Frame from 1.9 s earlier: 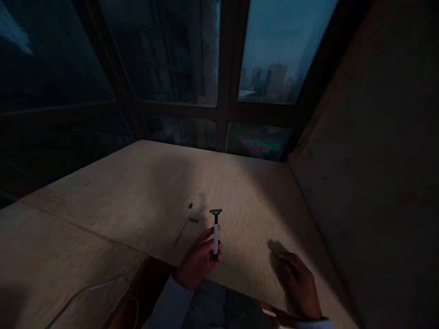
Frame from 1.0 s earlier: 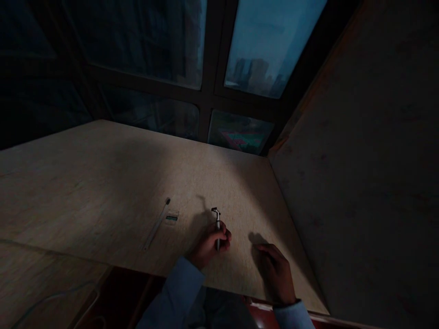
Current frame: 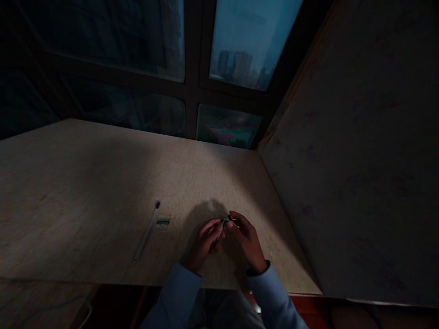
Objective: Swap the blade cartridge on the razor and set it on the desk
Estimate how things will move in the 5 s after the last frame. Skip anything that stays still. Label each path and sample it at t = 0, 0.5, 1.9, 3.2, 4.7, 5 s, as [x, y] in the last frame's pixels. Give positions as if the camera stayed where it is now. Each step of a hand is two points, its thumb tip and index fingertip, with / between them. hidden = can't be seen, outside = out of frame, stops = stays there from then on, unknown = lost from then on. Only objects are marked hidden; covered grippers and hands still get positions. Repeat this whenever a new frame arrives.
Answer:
razor handle with a pale grip: [220, 233] [219, 238] [219, 232] [267, 237] [269, 231] [268, 229]
dark razor cartridge: [229, 218] [229, 227] [267, 247] stops
left hand: [223, 225]/[225, 224] [221, 225]/[222, 238] [221, 225]/[222, 234] [275, 222]/[270, 224] [271, 218]/[267, 225] [255, 219]/[253, 230]
right hand: [229, 222]/[228, 215] [229, 236]/[227, 223] [264, 255]/[266, 246] [270, 257]/[270, 244] [269, 253]/[268, 242] [267, 253]/[267, 242]

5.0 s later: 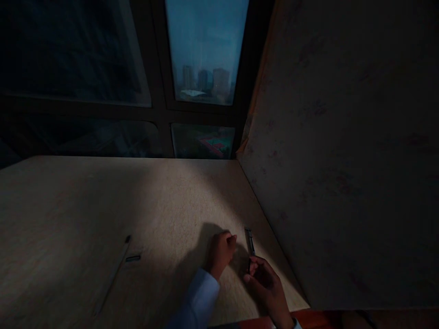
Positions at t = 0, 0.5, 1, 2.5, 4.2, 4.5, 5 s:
dark razor cartridge: [249, 268] [225, 255] [209, 251] [260, 241] [266, 234] [261, 232] [262, 233]
left hand: [235, 235]/[235, 248] [197, 252]/[196, 267] [195, 256]/[198, 268] [206, 268]/[207, 252] stops
right hand: [246, 274]/[248, 260] [219, 264]/[226, 250] [201, 260]/[210, 243] [255, 244]/[263, 237] [261, 236]/[268, 234] [254, 236]/[263, 231] [257, 237]/[266, 231]

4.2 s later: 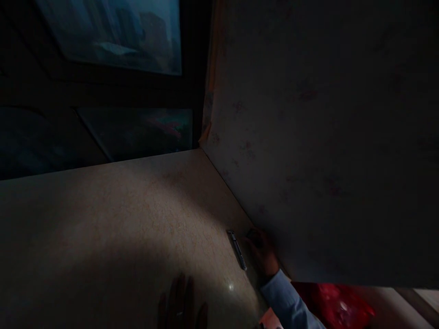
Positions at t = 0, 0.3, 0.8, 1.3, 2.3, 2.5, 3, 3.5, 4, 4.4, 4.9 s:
dark razor cartridge: [250, 233] [247, 239] [249, 240] [254, 243] hidden hidden [250, 246] stops
left hand: [195, 303]/[191, 281] [198, 304]/[192, 281] [199, 304]/[193, 282] [200, 307]/[194, 284] [202, 308]/[195, 284] [202, 308]/[195, 284] [203, 311]/[196, 287] outside outside outside outside
right hand: [246, 239]/[250, 230] [243, 248]/[248, 236] [246, 248]/[252, 236] [251, 249]/[254, 239] [245, 244]/[245, 236] [246, 246]/[245, 234] [252, 247]/[245, 239] unknown

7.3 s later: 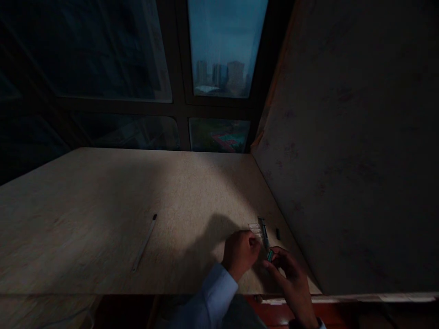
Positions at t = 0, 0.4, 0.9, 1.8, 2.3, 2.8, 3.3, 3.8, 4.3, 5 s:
razor handle with a pale grip: [265, 237] [265, 234] [265, 233] [235, 254] [211, 267] [193, 263] [177, 258] [176, 259] [185, 261] [196, 268]
razor cartridge with a green strip: [270, 257] [290, 263] [283, 265] [252, 256] [215, 270] [208, 263] [204, 262] [196, 268] [203, 272] [214, 270]
left hand: [256, 240]/[257, 243] [276, 250]/[267, 250] [272, 245]/[266, 246] [232, 272]/[232, 273] [217, 296]/[220, 279] [194, 285]/[204, 291] [187, 274]/[189, 277] [195, 264]/[197, 273] [194, 268]/[202, 280] [198, 273]/[211, 269]
right hand: [265, 262]/[269, 252] [282, 267]/[289, 259] [278, 269]/[284, 259] [250, 266]/[250, 251] [217, 284]/[213, 259] [203, 279]/[206, 254] [201, 279]/[202, 249] [193, 289]/[193, 257] [204, 292]/[203, 259] [219, 289]/[212, 257]

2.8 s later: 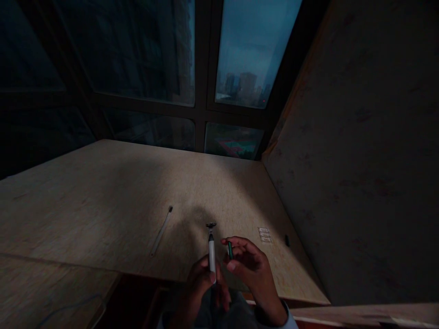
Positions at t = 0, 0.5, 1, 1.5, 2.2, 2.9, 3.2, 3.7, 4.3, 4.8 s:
razor handle with a pale grip: [212, 251] [199, 244] [197, 246] [204, 248] [216, 256] [218, 258] [218, 255] [216, 258] [212, 261] [219, 266]
razor cartridge with a green strip: [230, 250] [228, 249] [220, 254] [225, 258] [236, 257] [235, 258] [233, 261] [232, 259] [230, 258] [238, 271]
left hand: [216, 269]/[222, 277] [212, 257]/[209, 262] [218, 250]/[216, 261] [217, 254]/[220, 268] [221, 258]/[229, 259] [231, 260]/[231, 278] [229, 258]/[234, 274] [231, 262]/[235, 256] [230, 265]/[230, 244] [240, 275]/[240, 261]
right hand: [226, 264]/[227, 243] [223, 264]/[225, 237] [216, 272]/[217, 243] [226, 275]/[224, 248] [241, 273]/[233, 246] [237, 263]/[230, 249] [241, 262]/[231, 258] [237, 264]/[230, 252] [236, 269]/[233, 248] [240, 291]/[235, 253]

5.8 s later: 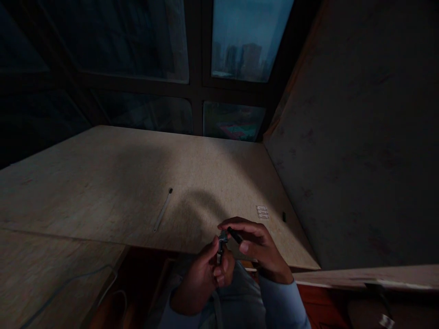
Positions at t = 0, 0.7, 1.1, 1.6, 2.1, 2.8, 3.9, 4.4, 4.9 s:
razor handle with a pale grip: [221, 248] [227, 246] [227, 246] [227, 246] [229, 246] [230, 245] [234, 247] [230, 242] [229, 238]
razor cartridge with a green strip: [235, 236] [235, 240] [235, 241] [233, 239] [234, 240] [236, 239] [243, 241] [239, 237] [236, 228]
left hand: [218, 237]/[223, 269] [221, 247]/[227, 274] [223, 247]/[227, 274] [223, 245]/[226, 272] [226, 247]/[231, 272] [231, 245]/[229, 269] [233, 251]/[230, 274] [225, 242]/[231, 263] [225, 239]/[234, 254]
right hand: [240, 247]/[225, 229] [242, 257]/[226, 229] [243, 259]/[226, 230] [238, 257]/[226, 228] [239, 259]/[230, 230] [238, 259]/[232, 230] [245, 262]/[233, 233] [241, 256]/[230, 229] [239, 238]/[229, 223]

